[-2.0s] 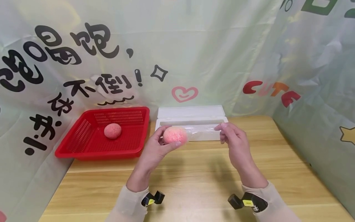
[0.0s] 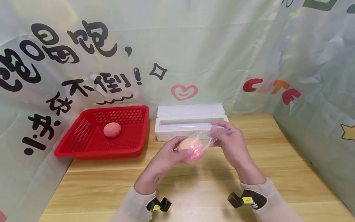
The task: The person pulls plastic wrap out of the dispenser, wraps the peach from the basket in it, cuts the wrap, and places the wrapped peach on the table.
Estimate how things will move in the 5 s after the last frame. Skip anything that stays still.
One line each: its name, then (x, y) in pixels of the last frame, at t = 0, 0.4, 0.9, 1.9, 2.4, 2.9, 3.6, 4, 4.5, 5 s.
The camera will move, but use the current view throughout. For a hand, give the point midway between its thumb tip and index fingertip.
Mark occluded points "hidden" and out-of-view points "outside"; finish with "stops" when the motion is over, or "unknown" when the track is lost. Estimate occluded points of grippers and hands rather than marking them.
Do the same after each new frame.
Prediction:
pink and yellow peach: (190, 150) (195, 152) (198, 154) (194, 155) (191, 152) (190, 158) (189, 147) (195, 150) (194, 150) (193, 153)
clear plastic wrap sheet: (204, 140) (211, 137) (215, 137) (200, 152) (205, 148) (199, 155) (194, 147) (197, 150) (195, 150) (193, 153)
left hand: (195, 146) (200, 148) (205, 151) (201, 152) (197, 151) (195, 159) (196, 146) (204, 148) (198, 143) (195, 143)
right hand: (213, 128) (200, 135) (205, 136) (201, 144) (209, 143) (202, 150) (194, 142) (202, 139) (201, 140) (198, 141)

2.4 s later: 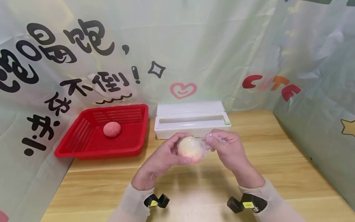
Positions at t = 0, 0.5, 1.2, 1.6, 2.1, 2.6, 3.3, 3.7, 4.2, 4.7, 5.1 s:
clear plastic wrap sheet: (204, 146) (198, 153) (193, 145) (197, 148) (195, 148) (192, 151) (190, 148) (191, 151) (190, 153) (194, 149) (188, 149)
left hand: (196, 149) (195, 157) (195, 144) (203, 146) (198, 141) (194, 141) (189, 137) (193, 137) (192, 137) (193, 135) (188, 138)
right hand: (207, 141) (201, 148) (193, 140) (201, 137) (200, 137) (198, 139) (193, 136) (193, 138) (193, 140) (195, 138) (191, 140)

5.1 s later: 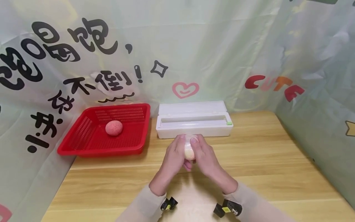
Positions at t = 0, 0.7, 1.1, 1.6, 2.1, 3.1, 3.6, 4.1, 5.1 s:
pink and yellow peach: (190, 149) (186, 142) (185, 150) (186, 149) (182, 148) (190, 141) (191, 142) (191, 142) (190, 154)
clear plastic wrap sheet: (190, 149) (186, 142) (185, 150) (186, 149) (182, 148) (190, 141) (191, 142) (191, 142) (190, 154)
left hand: (190, 137) (183, 132) (187, 139) (188, 134) (181, 137) (190, 141) (192, 143) (191, 142) (193, 152)
right hand: (193, 140) (188, 147) (186, 153) (186, 151) (185, 150) (196, 139) (196, 142) (193, 143) (194, 156)

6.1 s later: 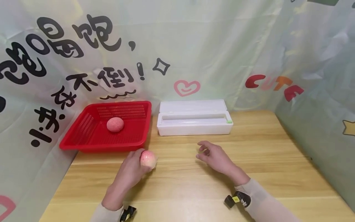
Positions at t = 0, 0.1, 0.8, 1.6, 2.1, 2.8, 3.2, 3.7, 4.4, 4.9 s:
clear plastic wrap sheet: hidden hidden hidden hidden hidden (195, 123) (195, 122) (195, 123) (194, 117) (194, 114)
left hand: (151, 160) (151, 160) (152, 160) (165, 126) (169, 130) (171, 124) (171, 124) (169, 126) (168, 114) (167, 106)
right hand: (200, 150) (200, 150) (201, 152) (223, 122) (222, 123) (224, 123) (224, 120) (225, 123) (225, 111) (227, 103)

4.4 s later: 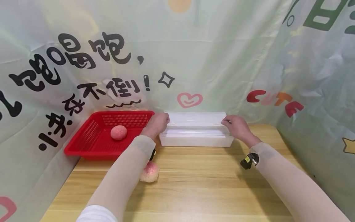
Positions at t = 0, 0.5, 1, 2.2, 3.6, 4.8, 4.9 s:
clear plastic wrap sheet: (196, 128) (196, 124) (197, 121) (197, 113) (198, 108) (200, 109) (201, 112)
left hand: (171, 123) (170, 116) (170, 110) (168, 95) (164, 83) (158, 86) (156, 92)
right hand: (226, 123) (228, 115) (229, 109) (233, 95) (236, 83) (253, 83) (256, 90)

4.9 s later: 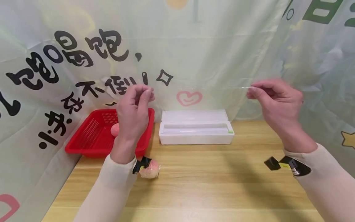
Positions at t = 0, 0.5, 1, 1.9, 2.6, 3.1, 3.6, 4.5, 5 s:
clear plastic wrap sheet: (199, 110) (201, 145) (201, 172) (199, 177) stops
left hand: (153, 90) (158, 160) (160, 210) (170, 216) (174, 193) (175, 163) (173, 159) (143, 122) unknown
right hand: (255, 87) (264, 161) (252, 214) (236, 180) (229, 191) (222, 153) (221, 154) (219, 161) (222, 170)

